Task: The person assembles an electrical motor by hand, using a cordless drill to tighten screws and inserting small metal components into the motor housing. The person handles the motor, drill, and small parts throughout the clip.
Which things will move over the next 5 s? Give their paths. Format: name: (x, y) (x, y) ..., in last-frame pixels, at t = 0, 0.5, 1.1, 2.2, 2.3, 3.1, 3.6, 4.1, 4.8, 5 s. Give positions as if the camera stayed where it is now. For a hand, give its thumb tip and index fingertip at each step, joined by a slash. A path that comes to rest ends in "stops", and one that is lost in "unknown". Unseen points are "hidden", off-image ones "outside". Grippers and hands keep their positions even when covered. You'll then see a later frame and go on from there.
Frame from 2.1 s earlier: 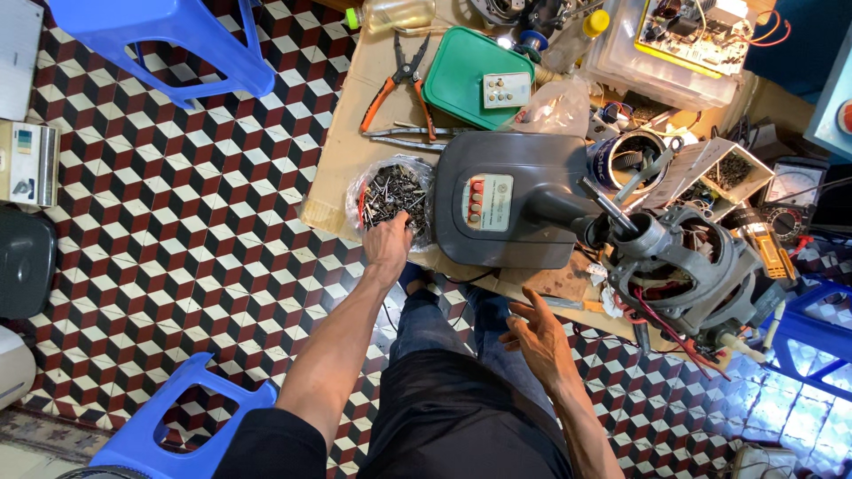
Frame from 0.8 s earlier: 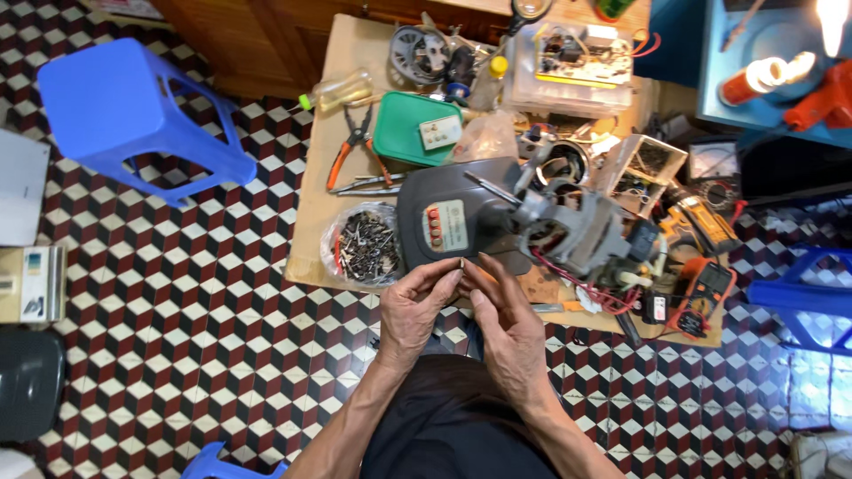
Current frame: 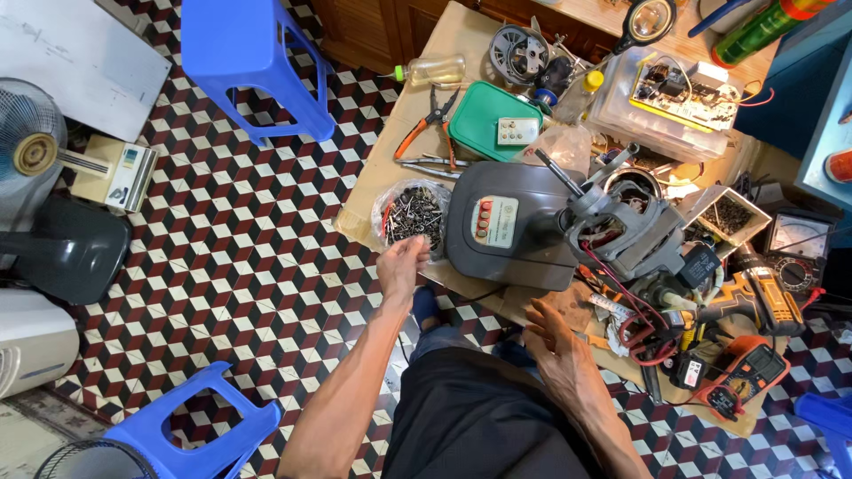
small red bottle with white flip lid: (839, 166) (839, 166) (839, 166) outside (811, 269) (773, 314) (806, 303) (810, 293) (830, 289) outside
handful of small dark washers: hidden hidden hidden hidden hidden hidden (781, 264) (798, 249) (806, 242) (806, 238)
left hand: (419, 239)/(422, 242) (420, 236)/(422, 233) (551, 333)/(554, 327) (804, 271)/(791, 270) (776, 235)/(789, 240) (782, 239)/(800, 259) (764, 215)/(821, 220) (777, 205)/(838, 209) (786, 200)/(842, 197) (789, 197)/(838, 191)
right hand: (531, 337)/(535, 303) (529, 343)/(536, 310) (671, 334)/(665, 316) outside outside (821, 331)/(825, 286) (833, 316)/outside (844, 309)/(840, 271) (850, 297)/(851, 264) outside

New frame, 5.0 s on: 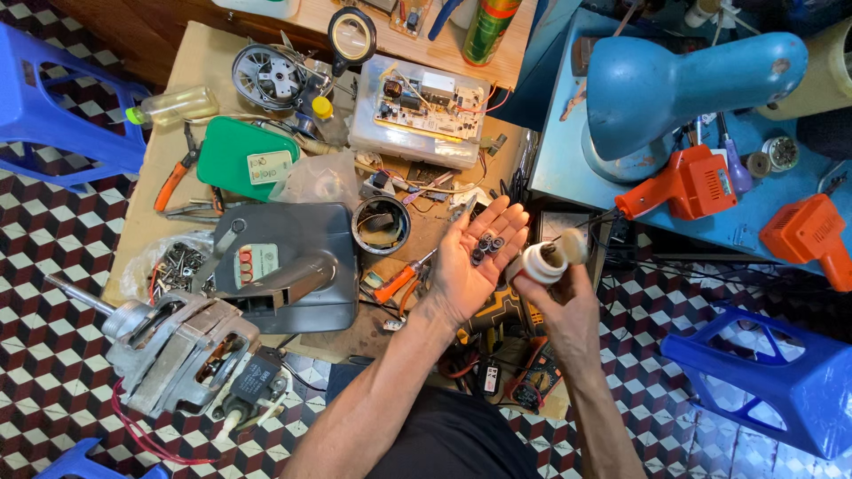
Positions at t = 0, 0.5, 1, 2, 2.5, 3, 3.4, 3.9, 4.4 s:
small red bottle with white flip lid: (542, 266) (579, 170) (571, 161) stops
handful of small dark washers: (486, 247) (479, 240) (494, 244) (490, 249) (484, 249) (481, 251) (481, 251) (487, 250) (502, 183)
left hand: (465, 212)/(505, 200) (460, 204)/(502, 197) (456, 202)/(513, 200) (449, 210)/(501, 205) (446, 213)/(497, 205) (446, 217)/(492, 209) (449, 219)/(494, 212) (468, 219)/(499, 217) (485, 146)/(515, 149)
right hand: (519, 282)/(541, 250) (555, 174)/(595, 149) (488, 262)/(507, 239) (514, 248)/(509, 235) (506, 251)/(507, 240) (497, 254)/(497, 250) (493, 255)/(496, 250) (501, 264)/(505, 253) (613, 183)/(602, 182)

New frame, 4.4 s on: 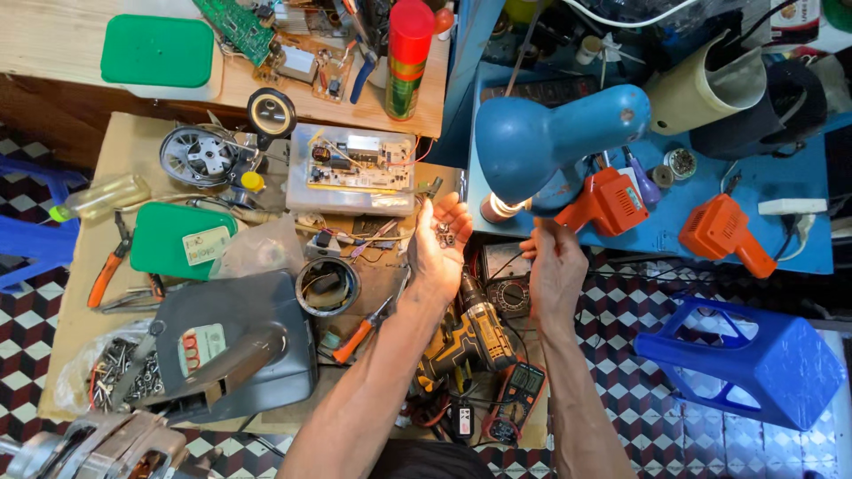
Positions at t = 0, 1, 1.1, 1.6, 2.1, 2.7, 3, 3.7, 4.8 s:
small red bottle with white flip lid: (499, 206) (449, 275) (450, 282) (439, 288) (516, 217) (507, 212) stops
single small dark washer: hidden hidden hidden hidden hidden (459, 294) (420, 321) (431, 312) (446, 306)
left hand: (424, 202)/(452, 201) (397, 218)/(449, 221) (397, 224)/(450, 227) (377, 247)/(441, 235) (416, 237)/(451, 211) (445, 310)/(447, 289) (412, 337)/(416, 312) (421, 322)/(428, 307) (433, 314)/(442, 305)
right hand: (541, 226)/(533, 225) (482, 260)/(467, 275) (483, 263)/(466, 273) (478, 271)/(462, 282) (559, 213)/(546, 217) (486, 295)/(483, 277) (435, 318)/(431, 307) (449, 318)/(438, 307) (459, 311)/(448, 308)

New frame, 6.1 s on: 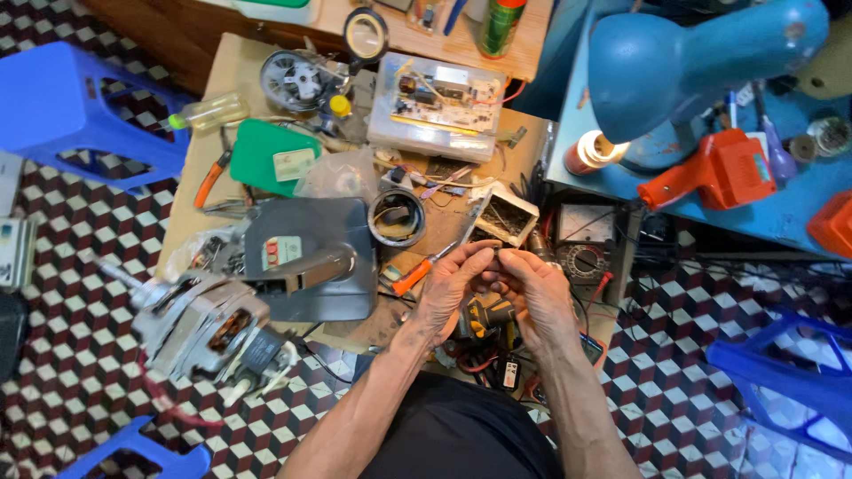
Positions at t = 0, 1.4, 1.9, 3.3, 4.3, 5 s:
grey metal fan motor: (200, 326) (200, 326) (201, 344) (206, 294) (225, 288) (224, 291)
motor end cover with black capacitor: (253, 351) (253, 351) (257, 370) (249, 286) (267, 283) (272, 283)
left hand: (485, 254)/(498, 247) (290, 396)/(313, 391) (146, 437)/(111, 358) (118, 345)/(143, 317) (143, 325)/(159, 321) (119, 368)/(166, 349)
right hand: (511, 256)/(499, 254) (311, 401)/(312, 381) (237, 425)/(281, 361) (273, 326)/(279, 255) (291, 319)/(284, 258) (296, 322)/(296, 255)

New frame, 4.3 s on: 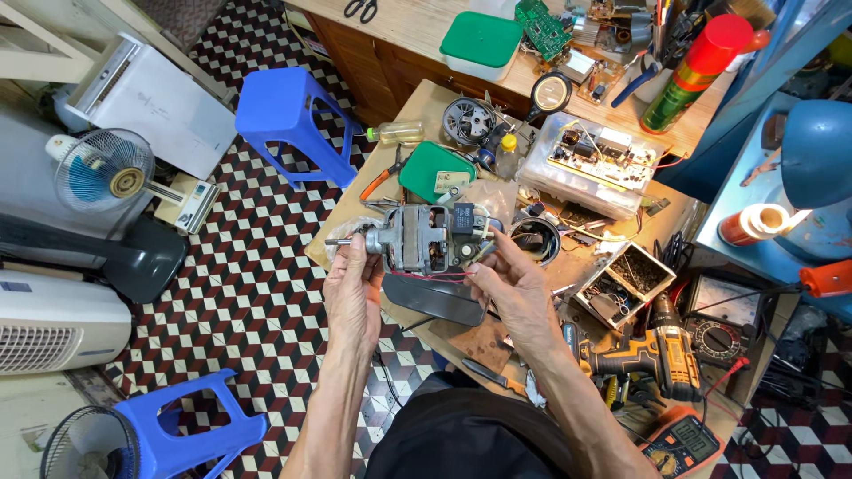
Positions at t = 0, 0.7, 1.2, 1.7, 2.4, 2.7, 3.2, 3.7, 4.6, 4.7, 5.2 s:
motor end cover with black capacitor: (461, 237) (462, 240) (458, 247) (449, 238) (462, 237) (446, 237) (446, 222) (457, 231) (459, 252) stops
left hand: (355, 242)/(363, 245) (335, 264)/(358, 268) (429, 301)/(421, 208) (430, 292)/(413, 205) (435, 289)/(419, 193) (431, 281)/(404, 198) (438, 273)/(400, 181) (427, 292)/(421, 190) (405, 289)/(417, 216) (399, 293)/(415, 217) (409, 303)/(397, 189)
right hand: (474, 268)/(478, 223) (475, 273)/(485, 225) (473, 284)/(472, 241) (511, 270)/(502, 261) (543, 273)/(540, 271) (585, 291)/(576, 290) (524, 283)/(526, 282) (521, 269)/(534, 236) (451, 296)/(463, 223) stops

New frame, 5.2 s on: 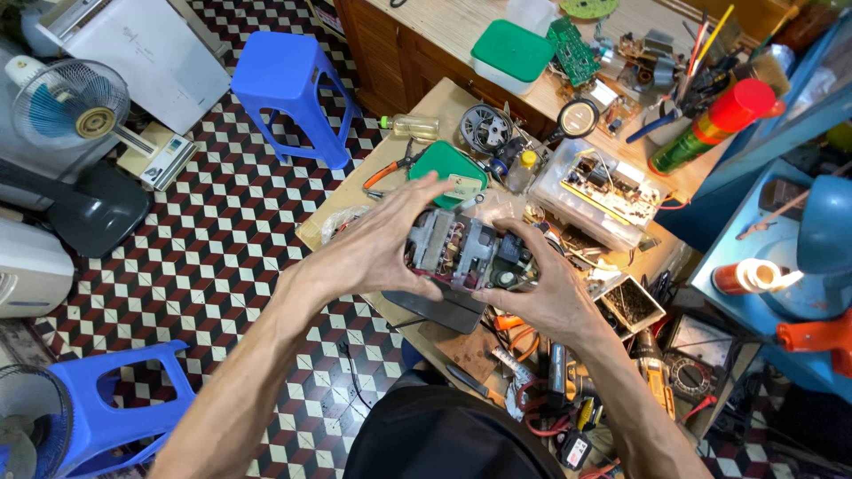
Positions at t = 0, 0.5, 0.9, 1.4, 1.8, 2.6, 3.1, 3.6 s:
grey metal fan motor: (437, 243) (427, 245) (430, 248) (415, 244) (414, 243) (414, 231) stops
motor end cover with black capacitor: (493, 261) (480, 261) (485, 261) (564, 264) (591, 313) (599, 313) (605, 311) (615, 307)
left hand: (435, 301)/(447, 182) (363, 231)/(375, 231) (367, 226)/(377, 233) (351, 225)/(357, 233) (356, 220)/(363, 223) (359, 213)/(365, 208) (362, 210)/(370, 204) (362, 213)/(370, 214)
right hand: (480, 299)/(500, 226) (480, 305)/(494, 230) (478, 305)/(496, 232) (560, 305)/(588, 239) (580, 325)/(623, 295) (557, 337)/(597, 293) (560, 295)/(563, 284) (484, 253)/(494, 231)

